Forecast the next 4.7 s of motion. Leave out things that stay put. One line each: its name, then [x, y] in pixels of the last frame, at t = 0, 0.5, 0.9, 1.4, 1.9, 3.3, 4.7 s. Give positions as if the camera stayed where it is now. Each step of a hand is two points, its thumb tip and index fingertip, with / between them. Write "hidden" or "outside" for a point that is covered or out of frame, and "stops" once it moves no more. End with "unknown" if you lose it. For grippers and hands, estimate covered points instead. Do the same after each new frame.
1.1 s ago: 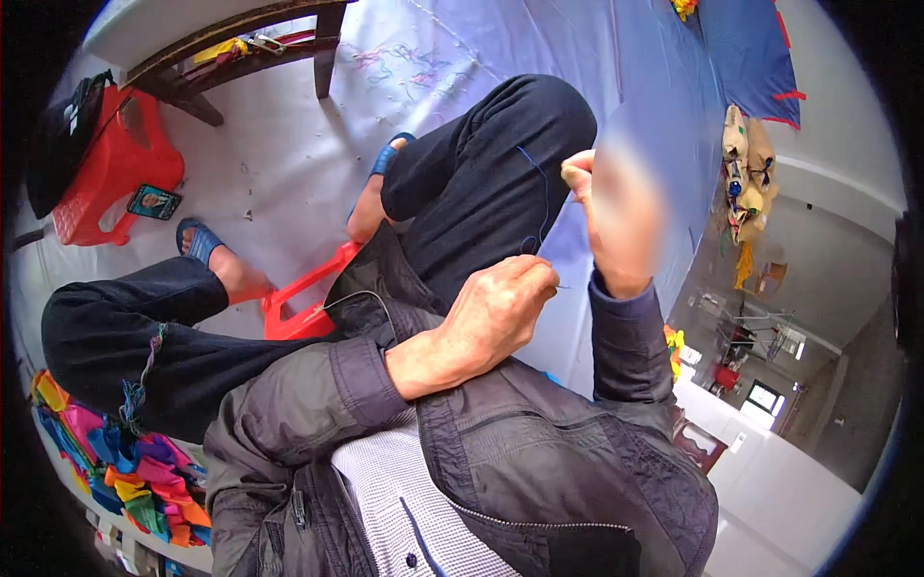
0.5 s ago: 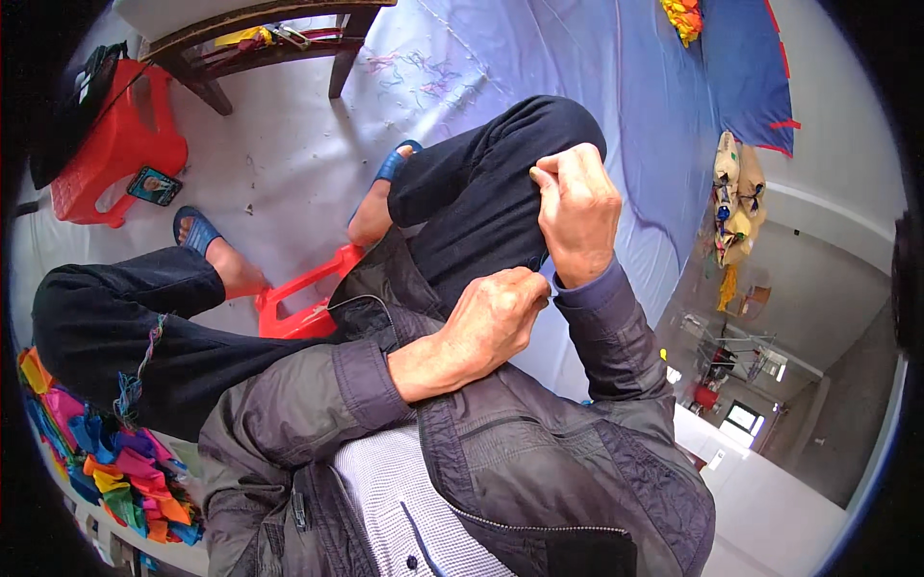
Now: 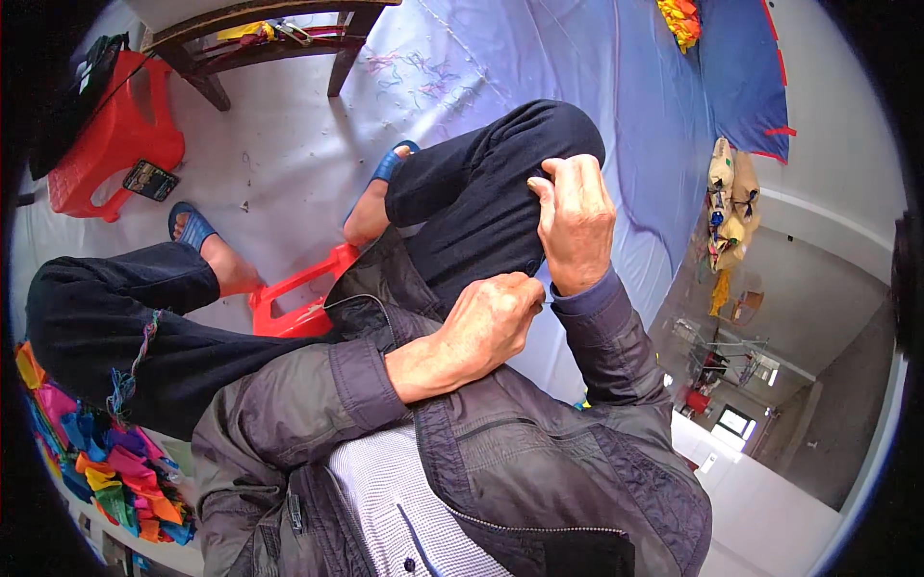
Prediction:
thin blue thread: [531, 235] [530, 235] [535, 236] [551, 235] [549, 258] [516, 103] [294, 170]
small sewing needle: [549, 301] [548, 303] [548, 304] [544, 304] [498, 294] hidden hidden
left hand: [529, 309]/[535, 302] [528, 310]/[535, 302] [527, 312]/[533, 305] [525, 312]/[530, 304] [480, 301]/[486, 295] [279, 229]/[278, 222] [268, 175]/[278, 167]
right hand: [535, 182]/[549, 167] [533, 180]/[545, 172] [535, 183]/[544, 185] [559, 167]/[571, 172] [652, 159]/[632, 168] [836, 70]/[836, 64] [327, 108]/[310, 125]

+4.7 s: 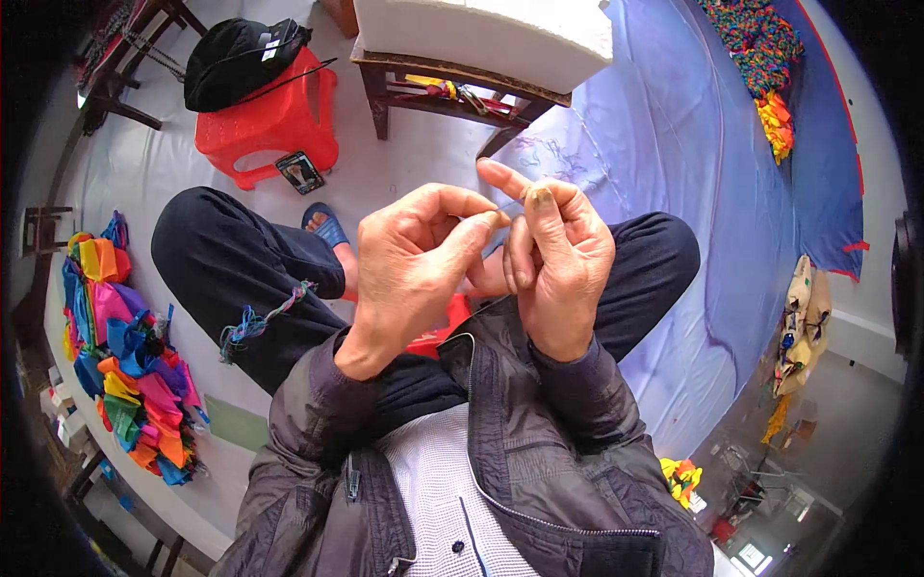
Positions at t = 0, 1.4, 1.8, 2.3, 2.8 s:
thin blue thread: [508, 219] [487, 225] [480, 233] [475, 241] [487, 246]
left hand: [486, 215]/[492, 212] [462, 239]/[464, 229] [463, 242]/[465, 232] [459, 240]/[462, 227] [472, 250]/[471, 232]
right hand: [547, 187]/[528, 193] [532, 235]/[535, 223] [498, 228]/[499, 210] [485, 233]/[492, 220] [494, 237]/[495, 231]

